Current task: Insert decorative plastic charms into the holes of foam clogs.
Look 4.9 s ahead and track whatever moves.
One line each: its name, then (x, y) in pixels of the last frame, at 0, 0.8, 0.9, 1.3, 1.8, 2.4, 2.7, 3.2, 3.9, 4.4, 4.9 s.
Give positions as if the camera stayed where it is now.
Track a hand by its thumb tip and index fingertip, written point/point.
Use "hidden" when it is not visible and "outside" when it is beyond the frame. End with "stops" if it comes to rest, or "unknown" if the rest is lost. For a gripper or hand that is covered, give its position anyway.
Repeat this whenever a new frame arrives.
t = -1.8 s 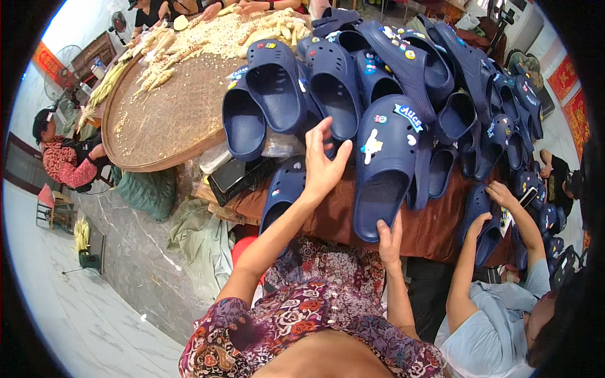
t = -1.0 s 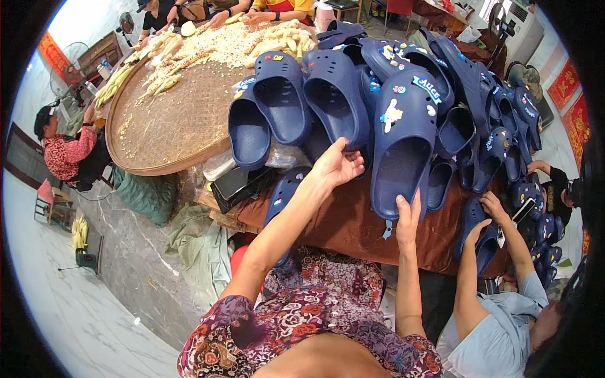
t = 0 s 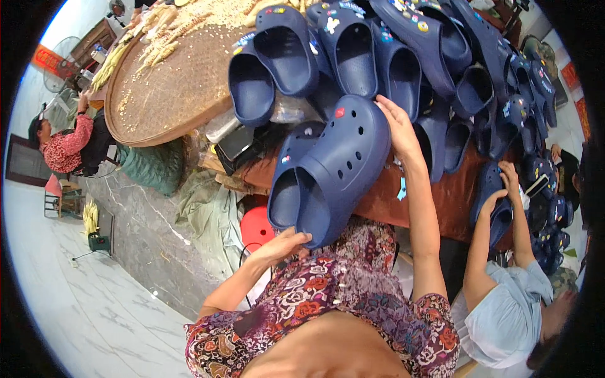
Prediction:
navy clog with round red charm: (340, 168) (354, 190) (353, 191) (359, 188) (359, 188) (355, 193) stops
small round lavender charm: hidden hidden hidden (387, 168) (387, 168) (377, 160) stops
left hand: (310, 235)/(313, 236) (326, 237)/(320, 238) (326, 239)/(315, 239) (334, 228)/(331, 222) (351, 186)/(352, 178) (357, 175)/(341, 148) unknown
right hand: (380, 100)/(378, 97) (376, 175)/(385, 164) (380, 178)/(384, 167) (395, 173)/(396, 164) (387, 169)/(391, 166) (378, 166)/(380, 160) (377, 167)/(378, 163) (372, 166)/(375, 155) (369, 166)/(374, 150) (397, 178)/(399, 171) (403, 172)/(408, 169)

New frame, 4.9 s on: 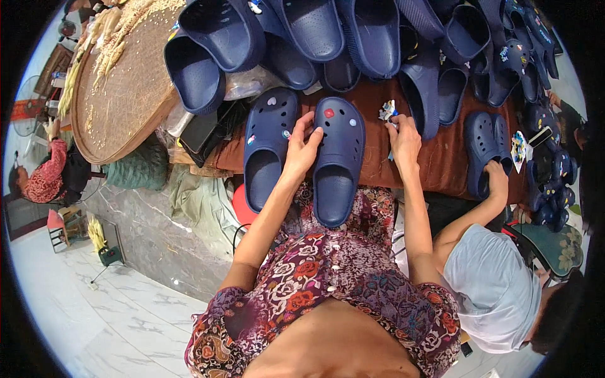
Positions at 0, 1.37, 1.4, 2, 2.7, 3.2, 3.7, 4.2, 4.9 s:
pale heart charm: (391, 119) (339, 111) stops
teal and pink charm: hidden hidden hidden hidden (400, 128) (400, 128) (390, 128) (362, 139) (362, 140)
left hand: (321, 129)/(315, 113) (332, 116)/(318, 98) (334, 113)/(319, 97) (346, 110)/(320, 95) (344, 111)/(318, 93) (320, 131)/(311, 116) (332, 144)/(313, 121) stops
right hand: (390, 124)/(395, 121) (348, 113)/(348, 105) (348, 113)/(348, 105) (355, 112)/(353, 101) (366, 119)/(363, 108) (400, 133)/(402, 121) (388, 135)/(390, 128) (363, 143)/(362, 134) (362, 141)/(363, 136)

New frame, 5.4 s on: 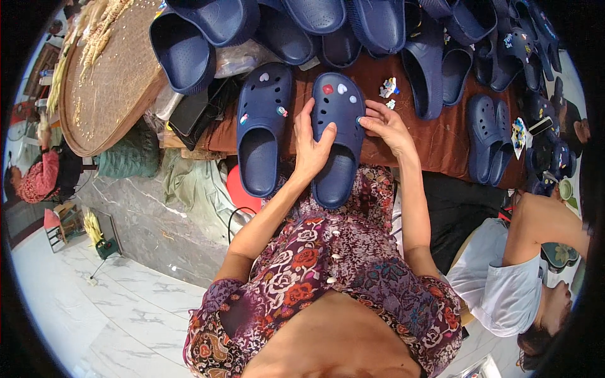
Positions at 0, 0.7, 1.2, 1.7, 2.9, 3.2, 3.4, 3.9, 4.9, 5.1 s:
pale blue fish charm: hidden hidden hidden (392, 101) (335, 96) (332, 100) (331, 105) (331, 101) (334, 103) (333, 106)
left hand: (332, 127)/(310, 100) (329, 126)/(309, 102) (316, 120)/(312, 102) (313, 122)/(311, 104) (319, 95)/(317, 82) (322, 93)/(321, 83) (324, 100)/(322, 89) (329, 97)/(319, 83) (332, 100)/(320, 83) (330, 104)/(320, 89)
right hand: (360, 119)/(366, 103) (358, 121)/(365, 106) (389, 99)/(394, 95) (384, 98)/(393, 95) (341, 101)/(343, 92) (339, 107)/(340, 97) (338, 111)/(337, 101) (338, 106)/(339, 99) (362, 122)/(364, 106) (370, 124)/(371, 111)

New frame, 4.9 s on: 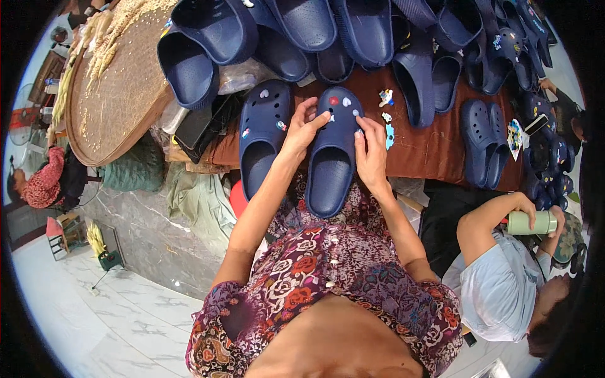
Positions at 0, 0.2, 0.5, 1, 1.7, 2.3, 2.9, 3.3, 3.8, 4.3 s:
small white rectangular charm: (387, 117) (387, 117) (387, 117) (386, 117) (357, 146) (357, 148) (359, 146) (357, 147) stops
left hand: (329, 114)/(317, 98) (327, 118)/(318, 104) (323, 123)/(319, 108) (318, 130)/(318, 117) (342, 157)/(344, 150) (348, 158)/(350, 151) (362, 146)/(355, 142) (353, 144)/(346, 154) (342, 158)/(338, 148) (310, 162)/(303, 142)
right hand: (358, 134)/(359, 118) (366, 136)/(366, 123) (387, 132)/(390, 122) (386, 122)/(389, 113) (355, 154)/(359, 145) (362, 155)/(360, 146) (362, 152)/(361, 147) (360, 158)/(360, 147) (365, 155)/(363, 146) (361, 141)/(359, 134)

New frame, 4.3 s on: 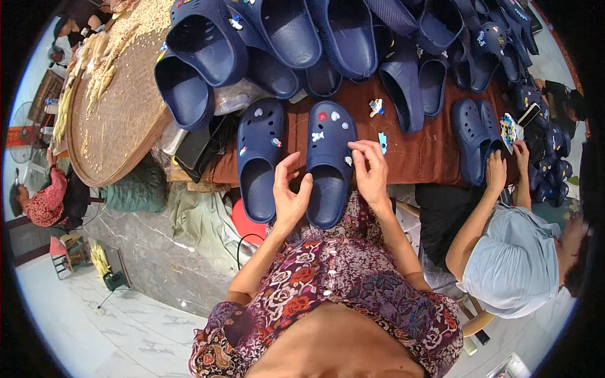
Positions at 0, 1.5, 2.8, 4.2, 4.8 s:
navy clog with round red charm: (329, 163) (327, 160) (328, 171) (245, 120) (252, 5)
navy clog with grey heart charm: (261, 157) (261, 157) (262, 155) (183, 111) (197, 44)
navy clog with red and yellow charms: (208, 42) (208, 42) (275, 36) (337, 149) (318, 145)
small round lavender charm: (345, 126) (345, 126) hidden (258, 45) hidden
pale heart charm: (336, 115) (336, 115) hidden (239, 31) hidden
teal and pink charm: (351, 146) (351, 146) hidden (275, 89) hidden
pale blue fish charm: (318, 136) (318, 136) hidden (208, 79) hidden
small white rectangular charm: (349, 161) (349, 161) hidden (258, 124) hidden
left hand: (307, 175)/(298, 156) (252, 162)/(248, 157) (315, 176)/(298, 153) (217, 145)/(207, 135) (233, 15)/(211, 10)
right hand: (355, 151)/(352, 144) (361, 114)/(359, 101) (330, 106)/(317, 92) (362, 200)/(360, 180) (347, 196)/(343, 184)

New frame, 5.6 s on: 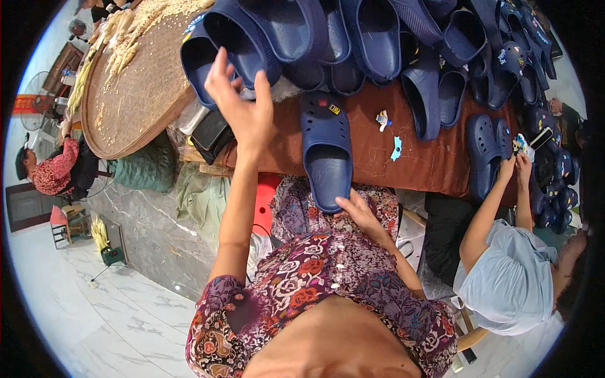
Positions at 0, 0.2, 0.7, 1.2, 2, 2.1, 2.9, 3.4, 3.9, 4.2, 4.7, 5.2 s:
white and blue cartoon figure charm: (383, 120) (383, 120) (383, 120) (384, 123) (356, 137) (355, 138) (352, 139) (351, 135) (349, 136) (350, 134) (344, 149) (345, 149)
left hand: (262, 75)/(225, 52) (294, 139)/(288, 117) (328, 174)/(328, 157) (345, 150)/(348, 148) (348, 149)/(352, 150) (348, 149)/(352, 149) (347, 150)/(349, 149) (352, 138)/(350, 137) (352, 139)/(349, 139) (352, 135)/(350, 137) (344, 151)/(341, 140) (346, 150)/(342, 137)
right hand: (336, 200)/(333, 189) (343, 203)/(340, 190) (387, 158)/(388, 152) (380, 124)/(387, 118) (362, 138)/(360, 132) (361, 138)/(358, 134) (356, 137)/(356, 129) (353, 138)/(355, 130) (351, 141)/(357, 132) (353, 138)/(358, 135) (347, 162)/(352, 148) (347, 161)/(352, 149)

